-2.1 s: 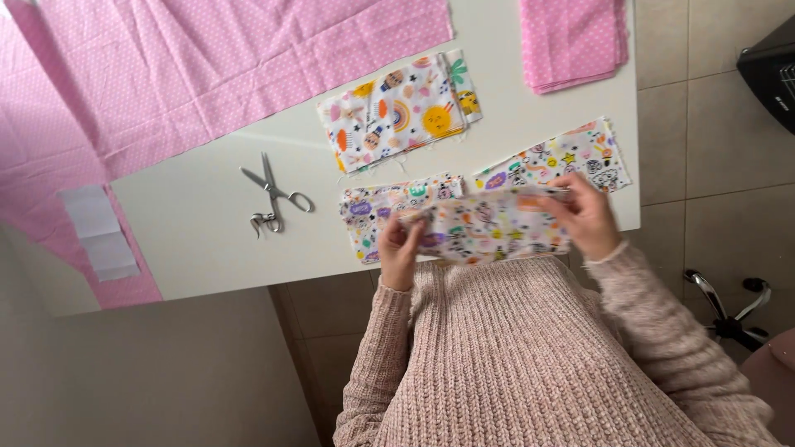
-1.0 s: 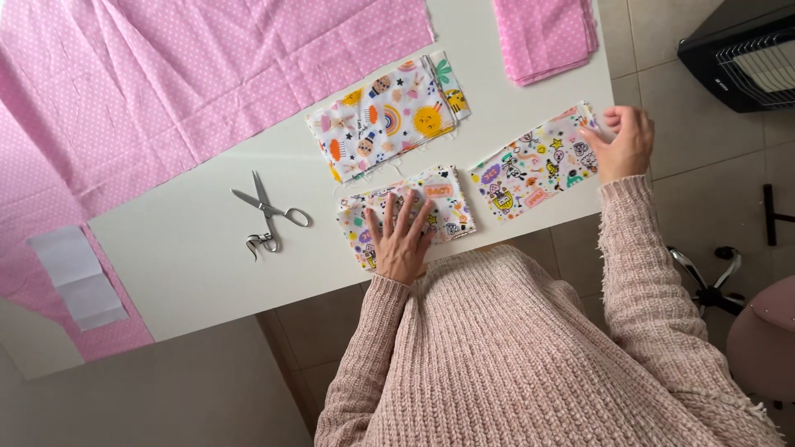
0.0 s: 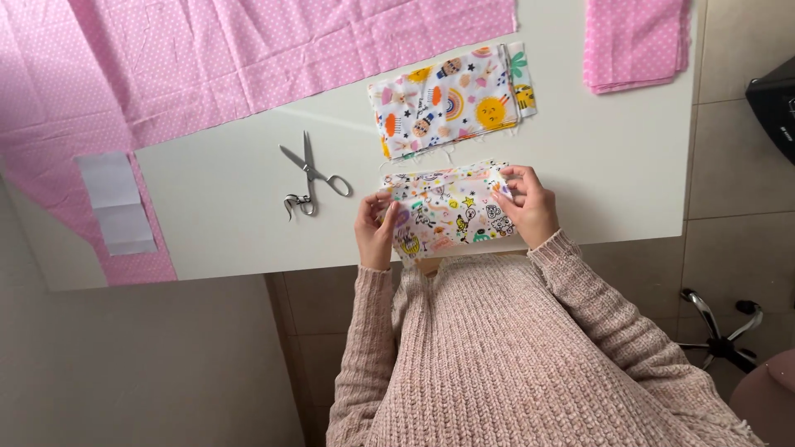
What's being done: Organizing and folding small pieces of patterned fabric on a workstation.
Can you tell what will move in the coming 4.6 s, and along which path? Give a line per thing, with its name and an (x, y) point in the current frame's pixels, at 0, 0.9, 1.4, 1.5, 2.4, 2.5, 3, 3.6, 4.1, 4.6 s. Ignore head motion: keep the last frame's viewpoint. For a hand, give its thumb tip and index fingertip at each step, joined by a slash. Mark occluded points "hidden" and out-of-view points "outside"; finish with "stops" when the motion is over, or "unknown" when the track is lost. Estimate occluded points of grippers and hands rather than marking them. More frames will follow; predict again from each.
white cartoon-print fabric pieces: (452, 214) (442, 213) (435, 208) (437, 207) (565, 189) (575, 185) (571, 165) (571, 165) (571, 165) hidden
white cartoon-print fabric piece: hidden hidden (421, 203) (421, 203) (421, 203) (421, 203) (421, 203) (430, 209) (553, 202) (563, 181)
left hand: (399, 204)/(390, 194) (410, 204)/(394, 184) (410, 211)/(400, 217) (411, 216)/(403, 223) (497, 173)/(497, 150) (454, 173)/(456, 158) (367, 192)/(350, 177) (387, 216)/(383, 217) (510, 173)/(504, 159) (544, 174)/(530, 149)
right hand: (497, 195)/(506, 171) (470, 181)/(470, 164) (430, 199)/(421, 181) (436, 204)/(424, 186) (628, 169)/(643, 153) (616, 166)/(626, 142) (536, 192)/(537, 159) (437, 202)/(420, 163) (602, 179)/(618, 195) (621, 166)/(653, 135)

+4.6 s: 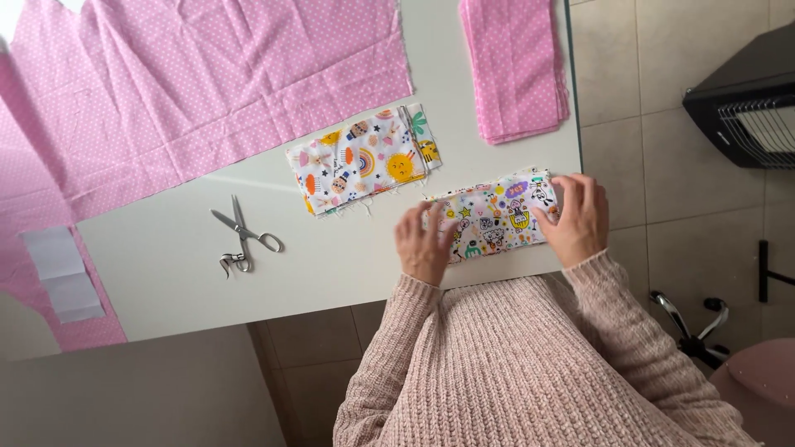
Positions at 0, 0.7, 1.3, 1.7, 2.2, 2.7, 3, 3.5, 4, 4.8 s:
white cartoon-print fabric piece: (492, 217) (442, 234) (442, 234) (442, 234) (442, 234) (442, 234) (442, 234) (442, 234) (442, 234) (457, 223)
sun and rainbow print fabric stack: (363, 160) (363, 160) (359, 177) (356, 179) (368, 182) (361, 185) (362, 186) (361, 183) (364, 183) (358, 175)
left hand: (461, 220)/(444, 198) (325, 181)/(282, 162) (324, 189)/(288, 159) (312, 203)/(300, 202) (330, 220)/(323, 196) (309, 207)/(308, 203) (293, 207)/(274, 192) (370, 213)/(363, 184) (371, 212)/(364, 184) (419, 229)/(413, 208)
right hand: (534, 204)/(554, 176) (439, 168)/(437, 140) (389, 159)/(402, 116) (390, 168)/(394, 155) (431, 161)/(392, 146) (403, 157)/(407, 154) (403, 156)/(411, 160) (401, 149)/(405, 161) (416, 145)/(419, 165) (499, 211)/(534, 184)

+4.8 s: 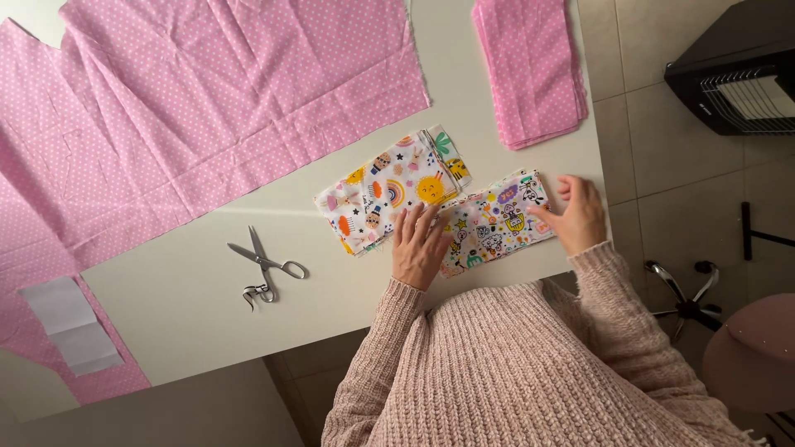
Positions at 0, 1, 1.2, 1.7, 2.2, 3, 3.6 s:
white cartoon-print fabric piece: (493, 223) (389, 220) (387, 220) (389, 215) (395, 209) (445, 235) (493, 242)
sun and rainbow print fabric stack: (391, 189) (391, 189) (391, 189) (391, 189) (450, 171) (405, 282) (422, 240)
left hand: (455, 233)/(447, 213) (344, 234)/(340, 232) (348, 236)/(333, 226) (347, 236)/(329, 223) (426, 212)/(410, 183) (349, 282)/(342, 274) (474, 261)/(481, 245)
right hand: (529, 206)/(561, 176) (422, 199)/(435, 191) (420, 196)/(430, 184) (463, 164)/(463, 140) (474, 188)/(463, 162) (443, 261)/(426, 234) (509, 230)/(503, 206)

